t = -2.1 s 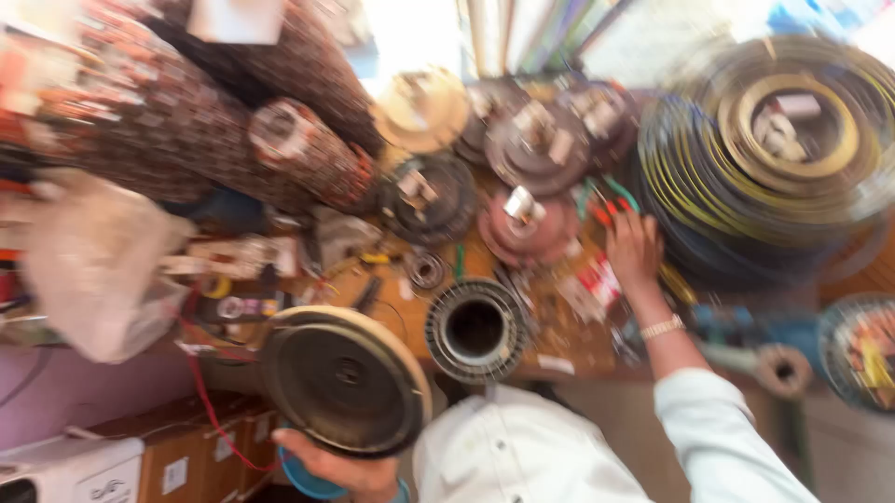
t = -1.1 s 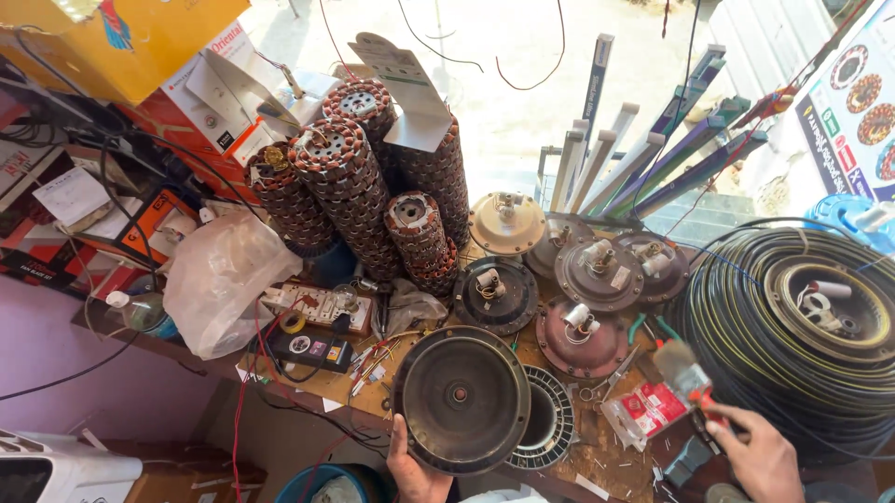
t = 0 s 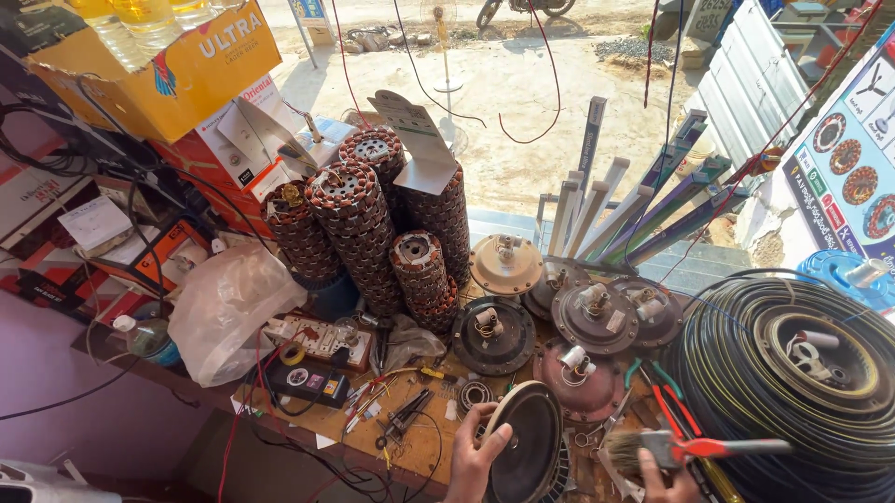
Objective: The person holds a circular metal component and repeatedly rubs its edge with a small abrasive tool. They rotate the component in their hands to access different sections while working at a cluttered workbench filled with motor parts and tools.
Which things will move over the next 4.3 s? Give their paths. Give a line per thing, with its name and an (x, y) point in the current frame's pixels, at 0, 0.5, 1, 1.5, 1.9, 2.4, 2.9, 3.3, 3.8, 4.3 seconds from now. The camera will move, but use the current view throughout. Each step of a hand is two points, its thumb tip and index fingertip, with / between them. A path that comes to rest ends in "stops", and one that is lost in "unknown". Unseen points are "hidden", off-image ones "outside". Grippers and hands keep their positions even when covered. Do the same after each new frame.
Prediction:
round dark metal motor cover: (526, 440) (533, 442) (529, 441) (525, 433) (527, 435) (534, 435) (520, 427) (516, 417) (519, 417) (524, 417)
red-handled paintbrush: (682, 449) (583, 492) (596, 467) (570, 486) (584, 472) (611, 446) (548, 482) (523, 479) (537, 485) (562, 482)
left hand: (505, 423)/(503, 407) (531, 432)/(523, 407) (528, 416)/(522, 405) (523, 411)/(517, 401) (527, 411)/(519, 401) (534, 417)/(523, 401) (512, 404)/(510, 397) (498, 392)/(499, 387) (506, 403)/(503, 395) (517, 407)/(510, 395)
right hand: (636, 446)/(650, 425) (581, 492)/(577, 471) (568, 459)/(564, 439) (553, 464)/(546, 444) (564, 451)/(572, 433) (570, 430)/(563, 426) (534, 468)/(525, 431) (525, 472)/(513, 451) (526, 464)/(518, 441) (535, 463)/(533, 438)

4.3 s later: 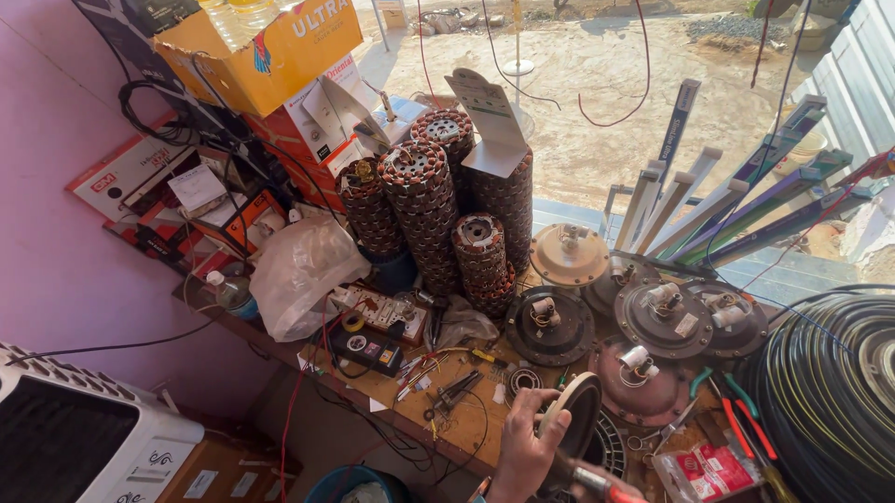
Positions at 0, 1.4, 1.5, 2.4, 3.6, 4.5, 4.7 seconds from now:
round dark metal motor cover: (576, 419) (587, 448) (585, 449) (509, 411) (498, 398) (591, 385) (591, 385)
red-handled paintbrush: (607, 488) (667, 463) (672, 452) (688, 426) (689, 418) stops
left hand: (570, 408)/(562, 394) (577, 423)/(567, 402) (577, 425)/(566, 402) (462, 396)/(462, 379) (450, 396)/(460, 392) (450, 397)/(448, 392) (491, 376)/(491, 369)
right hand: (579, 464)/(579, 438) (651, 450)/(655, 444) (675, 445)/(682, 438) (673, 450)/(666, 443) (649, 473)/(641, 465) (761, 480)/(758, 470) (726, 479)/(724, 472)

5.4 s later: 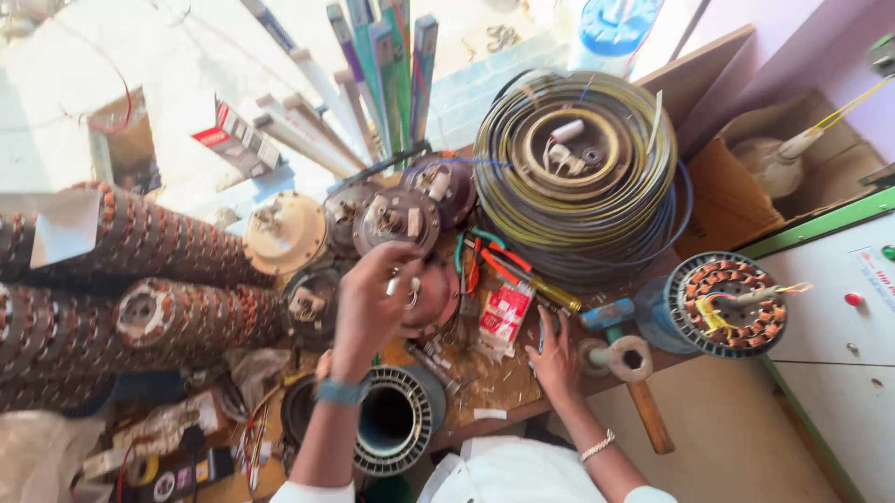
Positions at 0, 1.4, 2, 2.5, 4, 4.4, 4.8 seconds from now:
brass-coloured metal ring: (573, 147) (593, 128) (368, 296) (319, 430) (365, 416) (385, 411) (382, 405)
grey sandpaper strip: hidden (652, 195) (530, 365) (532, 340) (541, 355) stops
left hand: (414, 269)/(415, 256) (586, 135)/(578, 141) (365, 323)/(358, 302) (301, 483)/(304, 451) (360, 415)/(348, 377) (386, 400)/(375, 365) (384, 405)/(368, 365)
right hand: (531, 351)/(547, 310) (660, 202)/(654, 212) (532, 374)/(534, 375) (541, 348)/(540, 337) (485, 350)/(479, 347) (423, 412)/(413, 401) (420, 398)/(416, 392)

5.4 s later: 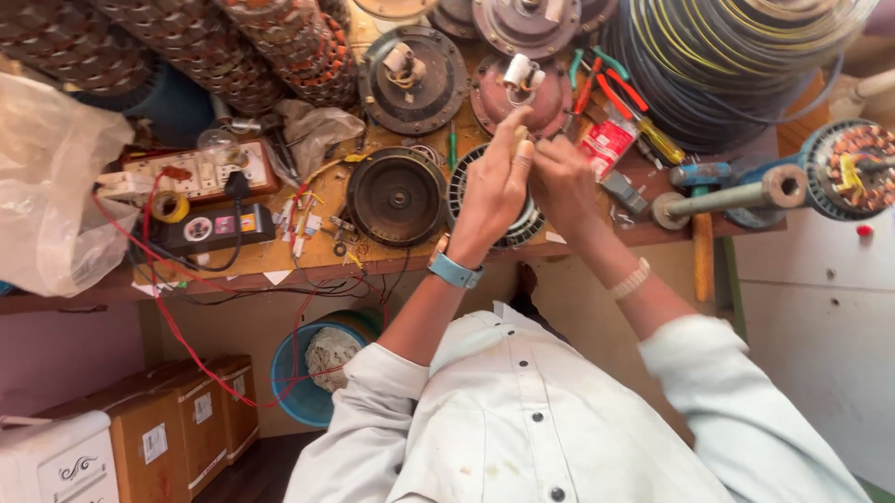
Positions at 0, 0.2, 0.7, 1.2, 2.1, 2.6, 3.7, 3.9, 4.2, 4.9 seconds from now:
brass-coloured metal ring: (523, 162) (532, 158) (523, 168) (538, 173) (492, 176) (495, 171) (496, 176) (493, 176) (500, 174) (512, 172)
left hand: (529, 142)/(526, 105) (539, 146)/(523, 93) (535, 142)/(534, 106) (554, 175)/(548, 127) (507, 160)/(492, 124) (492, 149)/(482, 113) (486, 183)/(466, 142) (483, 190)/(453, 151) (488, 195)/(484, 166) (521, 155)/(521, 121)
right hand: (526, 187)/(521, 180) (515, 202)/(509, 183) (525, 233)/(516, 204) (524, 189)/(525, 162) (493, 224)/(484, 205) (502, 179)/(490, 161) (516, 189)/(502, 168) (493, 214)/(480, 199) (493, 220)/(490, 211) (508, 217)/(501, 204)

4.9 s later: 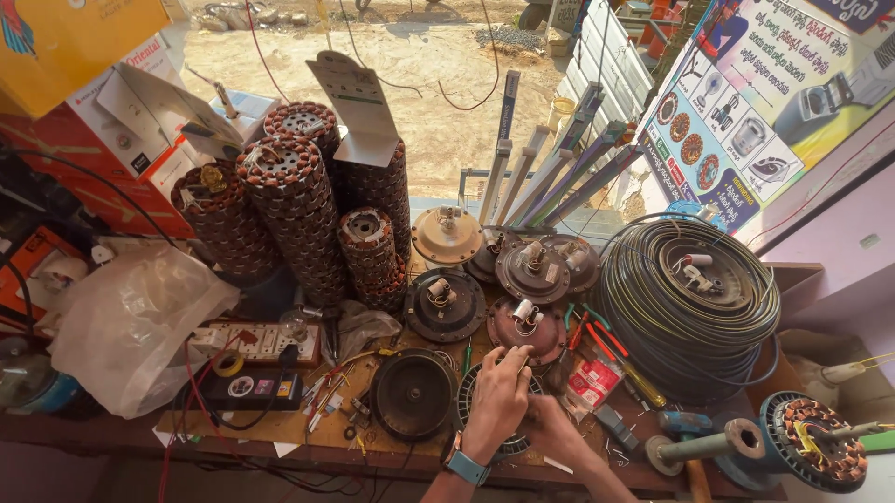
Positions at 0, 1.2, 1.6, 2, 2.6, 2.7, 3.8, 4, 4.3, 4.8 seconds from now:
right hand: (514, 423)/(510, 410) (530, 400)/(532, 387) (532, 396)/(529, 383) (530, 398)/(529, 383) (525, 410)/(522, 393) (520, 426)/(519, 410) (517, 425)/(513, 405) (519, 417)/(517, 398) (524, 415)/(518, 399) (520, 425)/(512, 410)

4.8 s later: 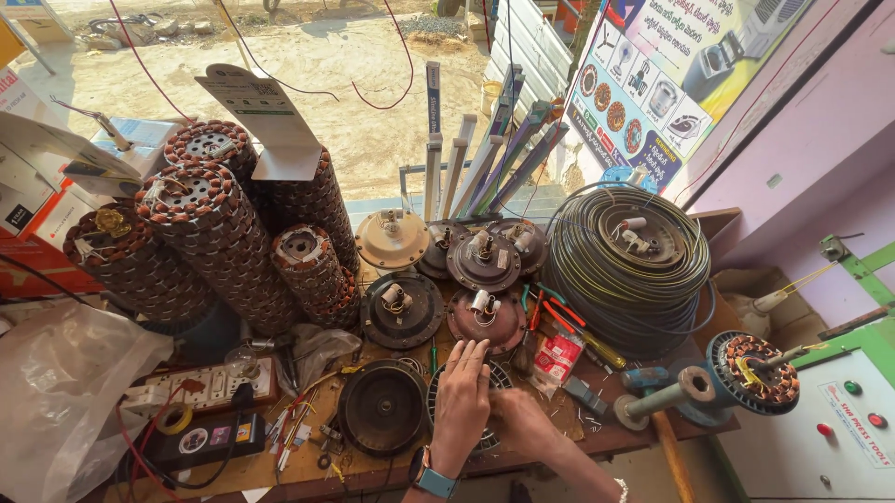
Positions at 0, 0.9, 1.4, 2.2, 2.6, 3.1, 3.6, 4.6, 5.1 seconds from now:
left hand: (485, 365)/(483, 339) (488, 374)/(486, 342) (488, 381)/(485, 346) (499, 367)/(502, 343) stops
right hand: (492, 416)/(482, 403) (502, 390)/(488, 374) (495, 398)/(488, 380) (496, 408)/(491, 397) (495, 407)/(492, 396) (502, 394)/(499, 381) (497, 405)/(490, 383) (494, 424)/(488, 403) (496, 399)/(495, 384)

